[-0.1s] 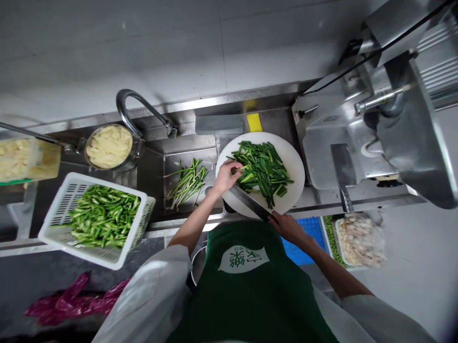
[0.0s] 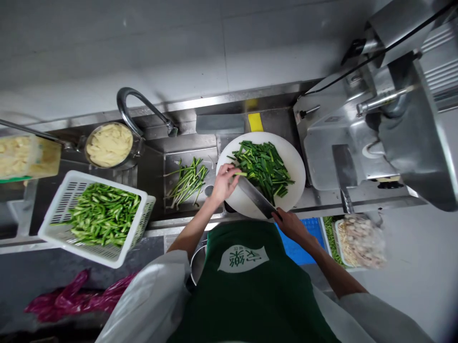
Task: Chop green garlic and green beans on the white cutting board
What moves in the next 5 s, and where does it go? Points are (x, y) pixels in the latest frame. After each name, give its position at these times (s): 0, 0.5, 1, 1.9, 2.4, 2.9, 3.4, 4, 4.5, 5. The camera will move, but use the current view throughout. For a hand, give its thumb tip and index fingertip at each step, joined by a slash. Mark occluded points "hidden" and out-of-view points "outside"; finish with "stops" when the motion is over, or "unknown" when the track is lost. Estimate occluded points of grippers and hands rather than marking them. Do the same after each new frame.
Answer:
steel cleaver with black handle: (257, 197) (262, 196) (252, 202) (250, 207) (257, 199) (251, 202) (251, 201) (270, 193) (277, 208) (267, 209)
left hand: (239, 177)/(242, 173) (232, 192)/(234, 191) (239, 194)/(242, 192) (254, 172)/(253, 172) (233, 189)/(230, 184) (235, 194)/(238, 192) (236, 193)/(238, 191) (241, 191)/(244, 189) (252, 203)/(255, 202) (252, 201)/(256, 201)
right hand: (273, 215)/(276, 217) (279, 222)/(282, 225) (267, 221)/(269, 224) (270, 224)/(272, 225) (276, 221)/(279, 224) (271, 223)/(273, 226) (272, 221)/(276, 223) (290, 217)/(291, 219) (298, 236)/(299, 239) (283, 234)/(286, 236)

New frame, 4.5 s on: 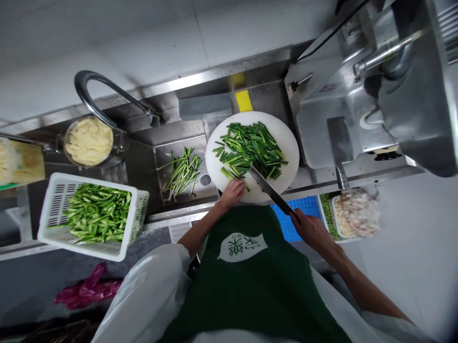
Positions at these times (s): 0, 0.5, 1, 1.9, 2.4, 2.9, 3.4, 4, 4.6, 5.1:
steel cleaver with black handle: (270, 191) (260, 193) (258, 205) (251, 184) (251, 192) (249, 197) (256, 185) (255, 187) stops
left hand: (245, 188)/(248, 186) (245, 186)/(249, 185) (277, 175)/(274, 177) (235, 189)/(239, 185) (236, 188)/(240, 185) (233, 144)/(237, 143) (226, 160)/(228, 159) (242, 149)/(244, 144) (231, 181)/(230, 179) (233, 181)/(234, 180)
right hand: (291, 216)/(293, 219) (278, 215)/(280, 217) (275, 218)/(277, 219) (271, 203)/(274, 205) (270, 209)/(272, 211) (273, 212)/(275, 212) (275, 204)/(277, 206) (274, 206)/(275, 208) stops

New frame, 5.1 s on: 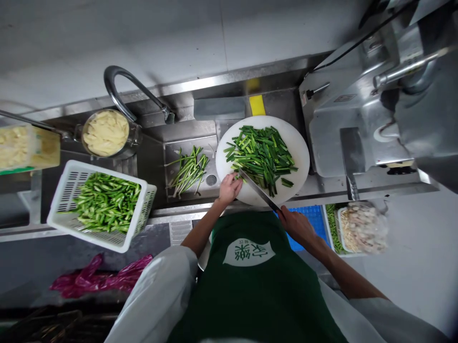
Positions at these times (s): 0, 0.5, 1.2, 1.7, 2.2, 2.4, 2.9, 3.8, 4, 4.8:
steel cleaver with black handle: (260, 191) (262, 190) (267, 188) (264, 190) (259, 189) (271, 189) (260, 201) (258, 191) (259, 191) (299, 168)
left hand: (242, 182)/(243, 181) (243, 180)/(243, 179) (244, 179)/(243, 178) (242, 179)/(244, 178) (242, 180)/(243, 180) (241, 172)/(243, 172) (249, 148)/(248, 151) (244, 187)/(246, 186) (243, 187)/(247, 185) (247, 146)/(246, 144)
right hand: (278, 213)/(281, 215) (282, 211)/(285, 213) (290, 208)/(293, 209) (286, 211)/(289, 213) (276, 208)/(279, 210) (290, 212)/(291, 215) (285, 221)/(288, 224) (276, 211)/(278, 212) (280, 214)/(282, 215) (311, 194)/(313, 198)

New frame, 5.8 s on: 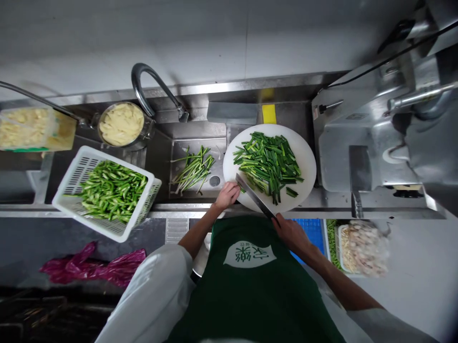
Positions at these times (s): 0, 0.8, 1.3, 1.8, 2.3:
steel cleaver with black handle: (255, 197) (249, 190) (306, 162) (296, 161) (295, 161)
left hand: (240, 191)/(242, 190) (240, 190)/(243, 189) (254, 157)/(245, 146) (258, 145)/(254, 134) (268, 150)/(270, 141)
right hand: (274, 221)/(276, 223) (263, 211)/(265, 213) (313, 189)/(316, 191) (306, 187)/(307, 190) (306, 187)/(307, 191)

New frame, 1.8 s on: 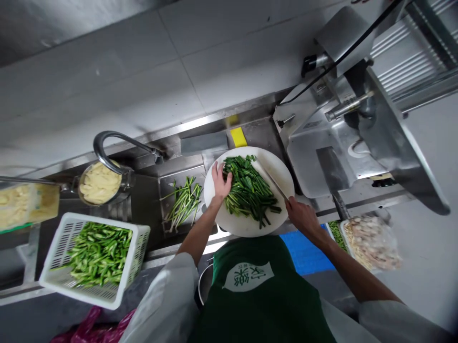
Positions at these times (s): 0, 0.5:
left hand: (230, 172)/(224, 163) (240, 176)/(241, 165)

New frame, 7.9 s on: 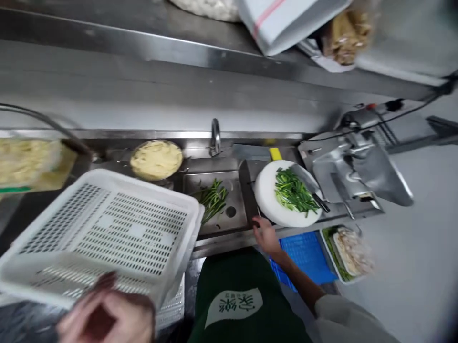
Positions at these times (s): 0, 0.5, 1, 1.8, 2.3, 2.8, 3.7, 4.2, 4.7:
bunch of chopped green garlic: (293, 191) (293, 191) (293, 191) (291, 183) (313, 178) (172, 216) (170, 230) (167, 233) (167, 233)
right hand: (256, 228)/(251, 221) (320, 208)/(322, 201) (320, 203)/(317, 193) (301, 195)/(299, 185) (321, 186)/(322, 172) (194, 219)/(180, 205) (216, 187)/(215, 188) (220, 177)/(220, 174) (216, 174)/(220, 177)

